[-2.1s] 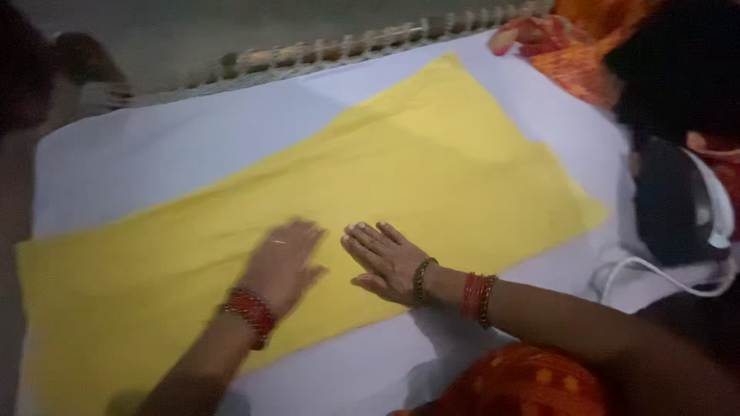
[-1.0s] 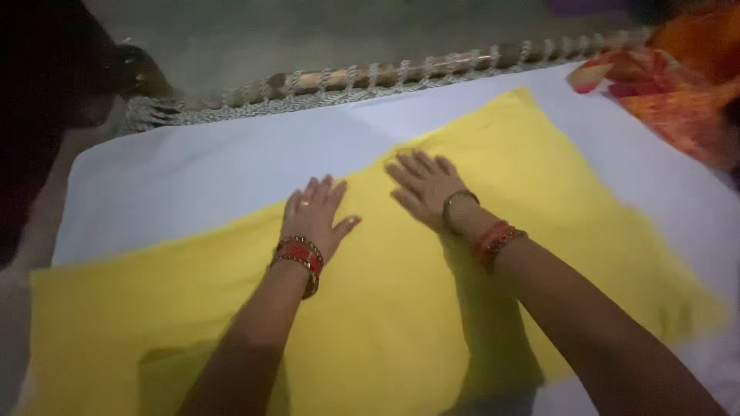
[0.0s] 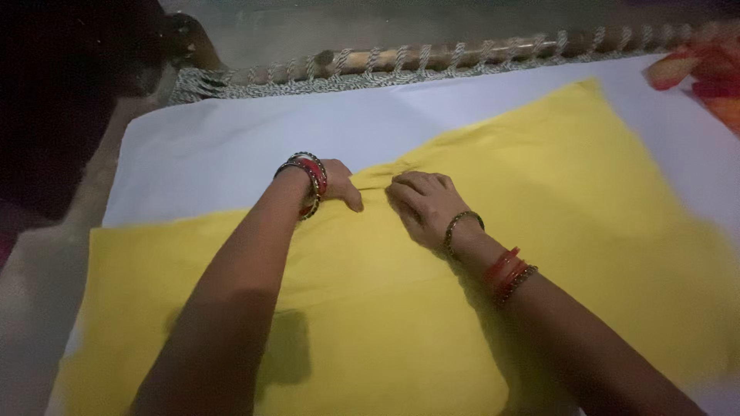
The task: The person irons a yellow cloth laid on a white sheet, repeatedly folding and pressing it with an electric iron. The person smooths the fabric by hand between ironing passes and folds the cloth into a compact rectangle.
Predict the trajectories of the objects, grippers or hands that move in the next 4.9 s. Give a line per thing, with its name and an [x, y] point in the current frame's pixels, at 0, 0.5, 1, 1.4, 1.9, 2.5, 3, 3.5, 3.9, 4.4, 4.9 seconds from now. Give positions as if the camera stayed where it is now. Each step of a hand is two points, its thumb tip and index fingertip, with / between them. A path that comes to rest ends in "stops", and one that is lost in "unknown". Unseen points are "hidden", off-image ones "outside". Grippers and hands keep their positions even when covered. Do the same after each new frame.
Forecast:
yellow cloth: [393, 295] [410, 285] [400, 294] [397, 293] [391, 291] [406, 308] [423, 326] [420, 339] [429, 366] [412, 370] [412, 363]
left hand: [356, 212]/[343, 181] [213, 205]/[198, 199] [178, 220]/[158, 217] [134, 203]/[134, 209] [282, 215]/[276, 189] [210, 381]/[209, 379] [137, 388]/[142, 375] outside [111, 351]/[87, 363] [49, 368]/[62, 379] [65, 374]/[71, 379]
right hand: [398, 205]/[390, 192] [401, 179]/[401, 172] [335, 229]/[318, 212] [388, 157]/[382, 142] [375, 172]/[370, 170] [487, 192]/[484, 158] [712, 286]/[703, 243] [662, 373]/[674, 343] [382, 362]/[381, 334] [344, 376]/[344, 340] [394, 334]/[387, 289]

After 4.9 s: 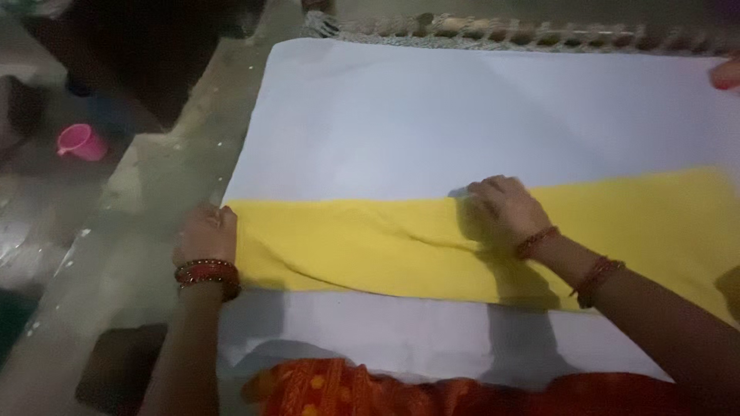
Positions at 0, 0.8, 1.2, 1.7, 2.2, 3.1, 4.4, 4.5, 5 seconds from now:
left hand: [228, 210]/[223, 220] [226, 223]/[216, 223] [243, 267]/[228, 274] [234, 275]/[220, 276] [387, 250]/[398, 227] [486, 278]/[481, 258] [518, 268]/[528, 227] [503, 261]/[509, 217] [374, 276]/[382, 231]
right hand: [470, 224]/[468, 190] [451, 250]/[446, 237] [449, 303]/[443, 273] [446, 307]/[437, 288] [464, 252]/[449, 234] [670, 257]/[679, 235] [546, 250]/[549, 213] [577, 229]/[592, 194] [705, 296]/[718, 250]

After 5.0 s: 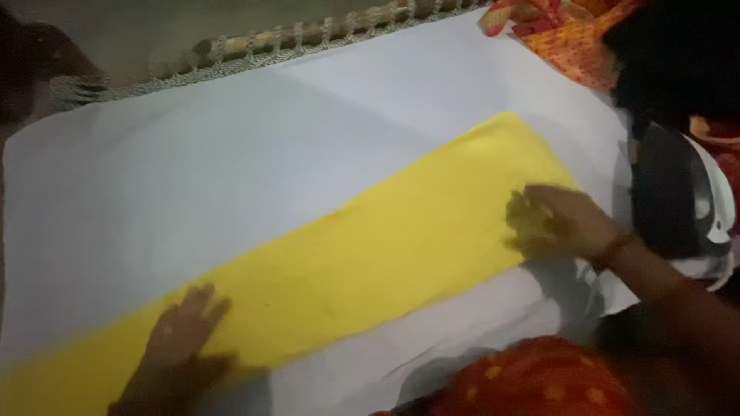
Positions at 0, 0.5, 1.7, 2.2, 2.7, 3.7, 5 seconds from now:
yellow cloth: [335, 275] [339, 272] [327, 230] [320, 231] [323, 237] [311, 225] [304, 229]
left hand: [236, 354]/[226, 302] [210, 390]/[213, 352] [15, 234]/[5, 237] [246, 152]/[229, 144] [250, 130]/[238, 131] [351, 148]/[342, 123] [12, 235]/[9, 230]
right hand: [531, 233]/[526, 190] [577, 248]/[558, 224] [482, 30]/[478, 29] [471, 28]/[472, 27] [464, 30]/[468, 32] [373, 106]/[365, 83] [183, 171]/[180, 155]

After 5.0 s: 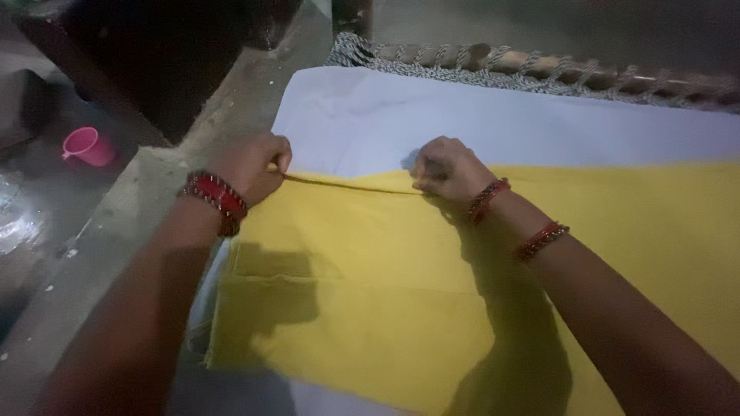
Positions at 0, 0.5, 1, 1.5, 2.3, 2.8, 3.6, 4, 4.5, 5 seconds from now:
left hand: [276, 174]/[277, 169] [271, 183]/[274, 175] [273, 179]/[274, 172] [260, 177]/[238, 168] [247, 199]/[224, 190] [458, 250]/[458, 213] [391, 186]/[384, 158] [593, 366]/[601, 324] [599, 340]/[601, 303] [566, 319]/[567, 289]
right hand: [417, 183]/[422, 167] [418, 181]/[417, 177] [416, 185]/[425, 173] [414, 160]/[414, 151] [335, 290]/[316, 254] [472, 257]/[466, 214] [637, 232]/[651, 202] outside outside outside

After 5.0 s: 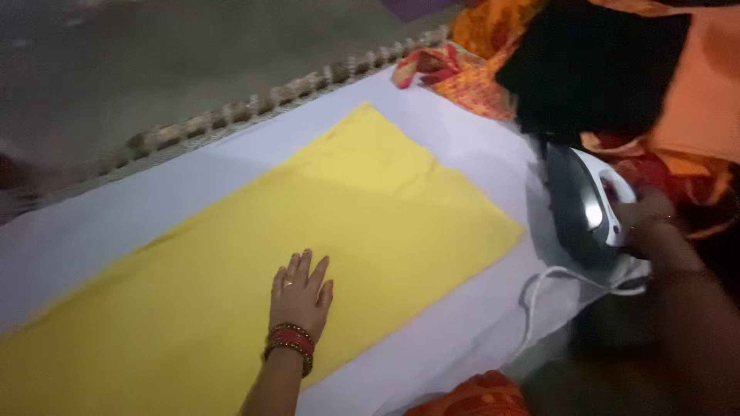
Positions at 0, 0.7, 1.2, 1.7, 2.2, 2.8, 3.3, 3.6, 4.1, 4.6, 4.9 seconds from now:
white electric iron: [590, 208] [353, 240] [358, 172] [388, 146] [389, 137] [420, 121] [427, 207] [429, 189] [434, 143] [362, 195] [388, 175]
left hand: [327, 283]/[322, 260] [291, 274]/[275, 249] [286, 275]/[274, 252] stops
right hand: [608, 200]/[621, 198] [356, 223]/[357, 198] [364, 155]/[363, 132] [396, 136]/[412, 115] [408, 121]/[406, 88] [447, 109]/[441, 78] [445, 193]/[457, 177] [451, 177]/[456, 163] [452, 130]/[459, 111] [386, 174]/[374, 160] [405, 149]/[400, 139]

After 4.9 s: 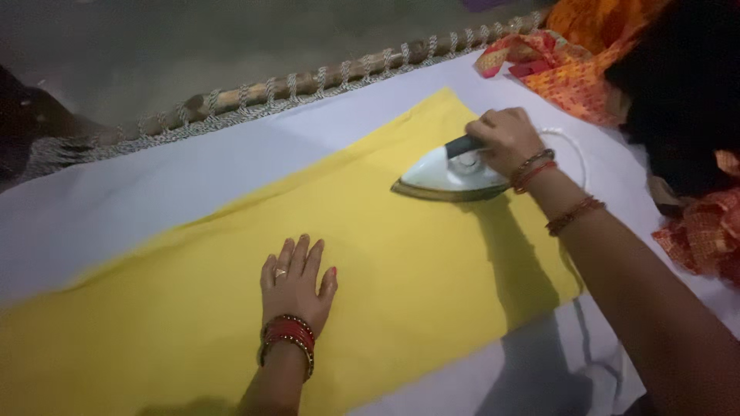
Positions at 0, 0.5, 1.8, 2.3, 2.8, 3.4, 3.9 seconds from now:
white electric iron: [458, 171] [456, 169] [283, 216] [248, 211] [224, 220] [198, 242] [185, 302]
left hand: [330, 271]/[317, 241] [330, 269]/[315, 241] [208, 309]/[187, 275] [205, 314]/[189, 279] [152, 332]/[104, 292] [154, 335]/[103, 290] [117, 329]/[107, 303]
right hand: [475, 144]/[472, 133] [470, 156]/[482, 143] [282, 199]/[277, 176] [244, 193]/[241, 170] [217, 200]/[218, 176] [193, 221]/[188, 197] [183, 289]/[173, 259]

